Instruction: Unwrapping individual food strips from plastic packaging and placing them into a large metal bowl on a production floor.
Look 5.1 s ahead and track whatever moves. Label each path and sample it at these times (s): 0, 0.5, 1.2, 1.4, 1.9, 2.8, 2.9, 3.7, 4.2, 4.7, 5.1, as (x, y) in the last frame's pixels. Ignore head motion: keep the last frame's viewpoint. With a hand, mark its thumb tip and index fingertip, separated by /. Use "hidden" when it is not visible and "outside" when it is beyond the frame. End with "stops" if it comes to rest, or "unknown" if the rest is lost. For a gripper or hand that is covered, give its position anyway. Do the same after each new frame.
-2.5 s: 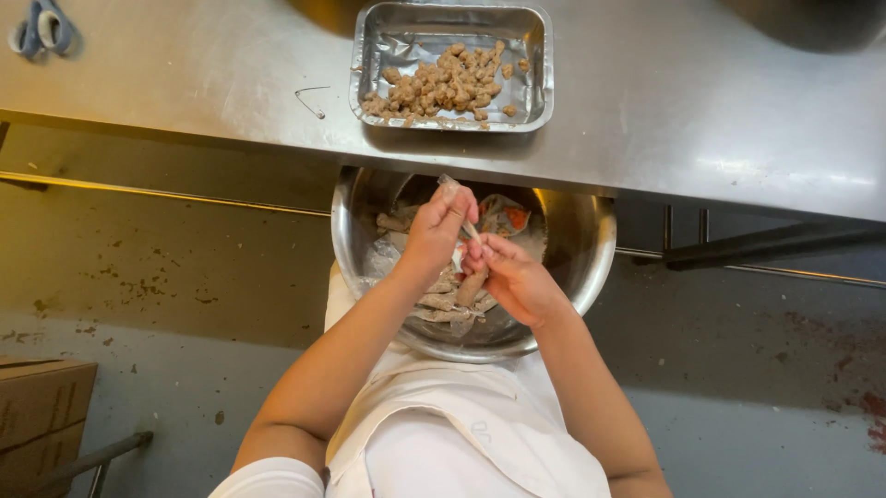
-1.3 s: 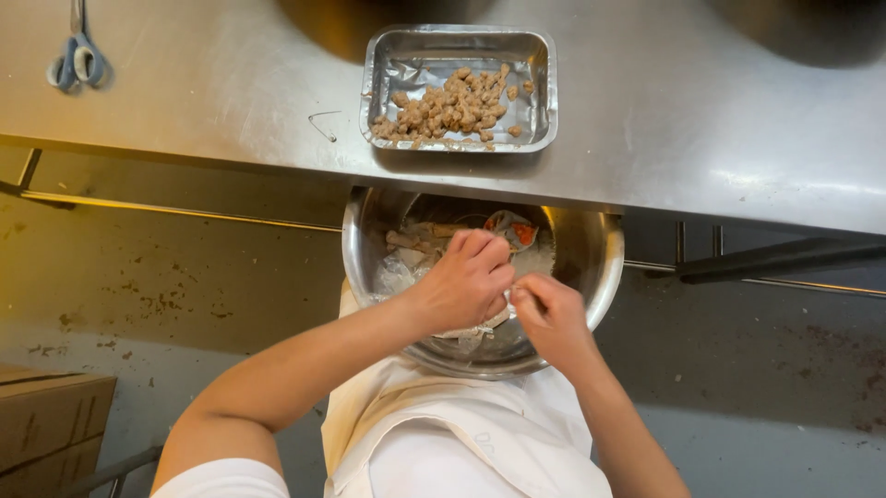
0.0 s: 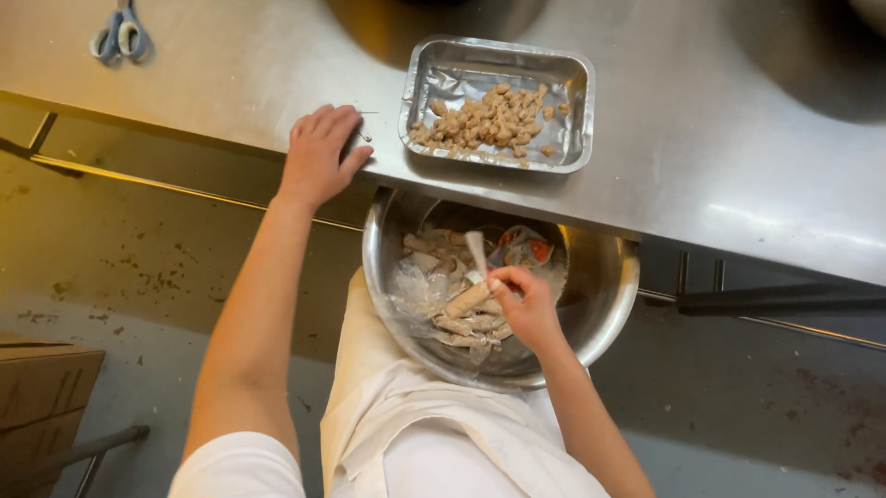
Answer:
plastic-wrapped food strip: (471, 296) (485, 280) (496, 299) (499, 297) (512, 313) (545, 315) (548, 320) (466, 298) hidden hidden hidden
blue and orange patterned cloth: (525, 249) (525, 249) (525, 249) (525, 249) (525, 249) (525, 249) (542, 249) (451, 298) (470, 282) stops
open safety pin: (364, 127) (372, 123) (382, 117) stops
left hand: (370, 149)/(358, 118) (473, 249)/(489, 248) (365, 103)/(362, 82) (500, 278)/(498, 273) (505, 318)/(500, 316) (555, 274)/(553, 270) (536, 261)/(546, 250) (456, 287)/(435, 249) (461, 188)/(474, 156) (494, 232)/(500, 235) (445, 223)/(455, 204)
right hand: (491, 283)/(486, 280) (507, 266)/(505, 264) (520, 290)/(513, 293) (518, 294)/(513, 291) (512, 315)/(511, 304) (554, 295)/(547, 290) (555, 298)/(548, 294) (471, 283)/(460, 281) (458, 247)/(462, 242) (502, 262)/(488, 260) (498, 288)/(487, 301)

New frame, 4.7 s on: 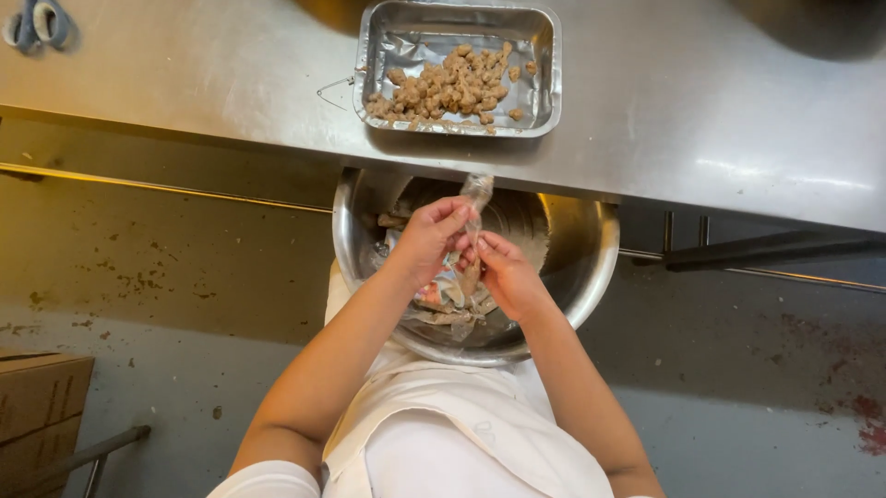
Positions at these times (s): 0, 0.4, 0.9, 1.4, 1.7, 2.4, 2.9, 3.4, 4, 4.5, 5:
plastic-wrapped food strip: (469, 274) (479, 283) (493, 285) (539, 261) (481, 268) (477, 262) (485, 268) (480, 264) (491, 295) hidden hidden
left hand: (468, 208)/(475, 210) (410, 204)/(419, 183) (484, 276)/(483, 273) (383, 162)/(404, 115) (471, 260)/(482, 272) (474, 246)/(477, 231) (476, 278)/(475, 275) (474, 261)/(473, 263) (435, 269)/(435, 263) (406, 283)/(417, 280) (407, 228)/(424, 208)
right hand: (477, 238)/(463, 238) (476, 266)/(466, 280) (498, 280)/(495, 290) (543, 270)/(535, 276) (466, 254)/(462, 253) (476, 263)/(476, 256) (487, 266)/(487, 260) (483, 262)/(484, 256) (487, 270)/(478, 272) (433, 324)/(428, 337) (453, 259)/(442, 249)

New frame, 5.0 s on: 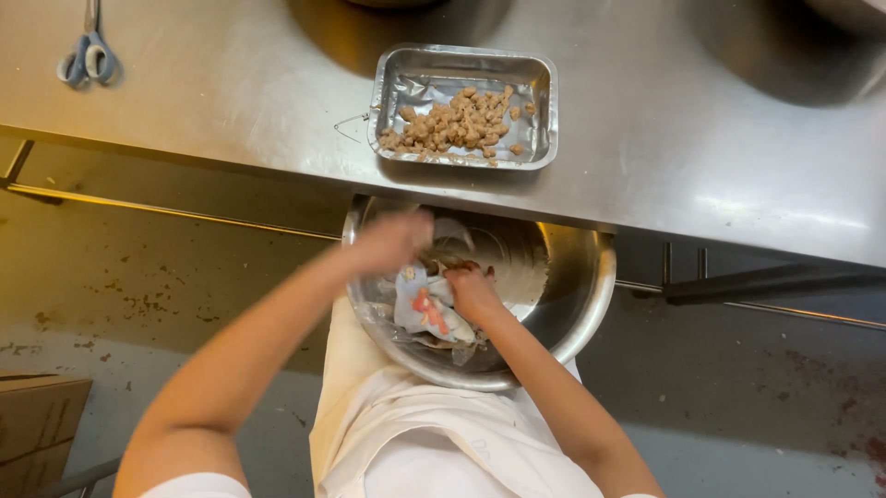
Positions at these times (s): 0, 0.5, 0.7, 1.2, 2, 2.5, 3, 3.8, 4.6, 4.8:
plastic-wrapped food strip: hidden (546, 278) (538, 286) (480, 321) (483, 320) (601, 293) (483, 288) (467, 294) (472, 291) (479, 304)
blue and orange patterned cloth: (428, 306) (450, 291) (456, 304) stops
left hand: (413, 252)/(429, 233) (495, 325)/(495, 324) (510, 278)/(519, 271) (481, 232)/(487, 246) (473, 305)/(472, 300) (459, 150)/(458, 147) (483, 282)/(493, 289) (362, 191)/(353, 158) (347, 136)/(361, 127) (341, 130)/(338, 100)
right hand: (455, 285)/(444, 276) (567, 267)/(551, 262) (543, 279)/(543, 259) (495, 299)/(492, 302) (491, 304)/(489, 320) (604, 296)/(587, 307) (483, 267)/(477, 269) (492, 276)/(485, 275) (497, 276)/(489, 284) (504, 291)/(492, 296)

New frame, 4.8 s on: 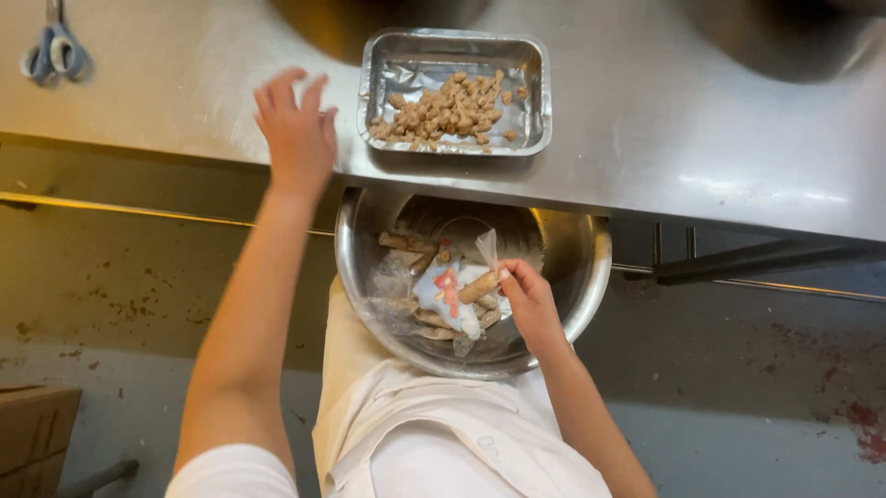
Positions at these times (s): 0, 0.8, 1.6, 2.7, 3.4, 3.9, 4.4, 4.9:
plastic-wrapped food strip: (479, 286) (476, 313) (514, 309) hidden hidden hidden hidden hidden
plastic-wrapped food strip: hidden hidden hidden hidden (471, 304) (514, 286) (562, 267) (469, 262)
blue and orange patterned cloth: (447, 292) (447, 292) (473, 295) (414, 250) stops
left hand: (330, 112)/(325, 80) (473, 304)/(475, 297) (475, 275)/(479, 268) (402, 104)/(369, 27) (462, 217)/(468, 232) (474, 282)/(491, 259) (446, 167)/(444, 164) (464, 258)/(460, 254)
right hand: (503, 272)/(492, 278) (478, 303)/(486, 294) (517, 284)/(509, 283) (460, 295)/(470, 297) (481, 277)/(477, 287) (485, 276)/(475, 285) (572, 276)/(559, 291) (475, 270)/(475, 274)

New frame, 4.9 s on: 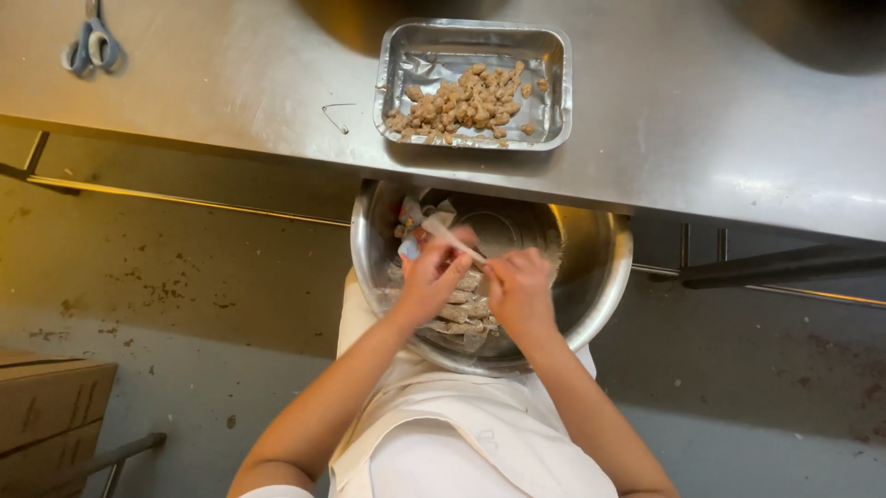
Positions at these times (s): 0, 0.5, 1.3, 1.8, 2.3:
plastic-wrapped food strip: (480, 260) (480, 271) (476, 288) (485, 296) hidden
blue and orange patterned cloth: (415, 232) (415, 232) (415, 232) (419, 248) (443, 263)
left hand: (475, 256)/(471, 252) (486, 247)/(491, 241) (475, 294)/(475, 287) (440, 235)/(444, 227) (443, 274)/(443, 278)
right hand: (487, 269)/(487, 273) (485, 271)/(485, 262) (479, 292)/(481, 288) (483, 268)/(472, 273) (454, 288)/(445, 292)

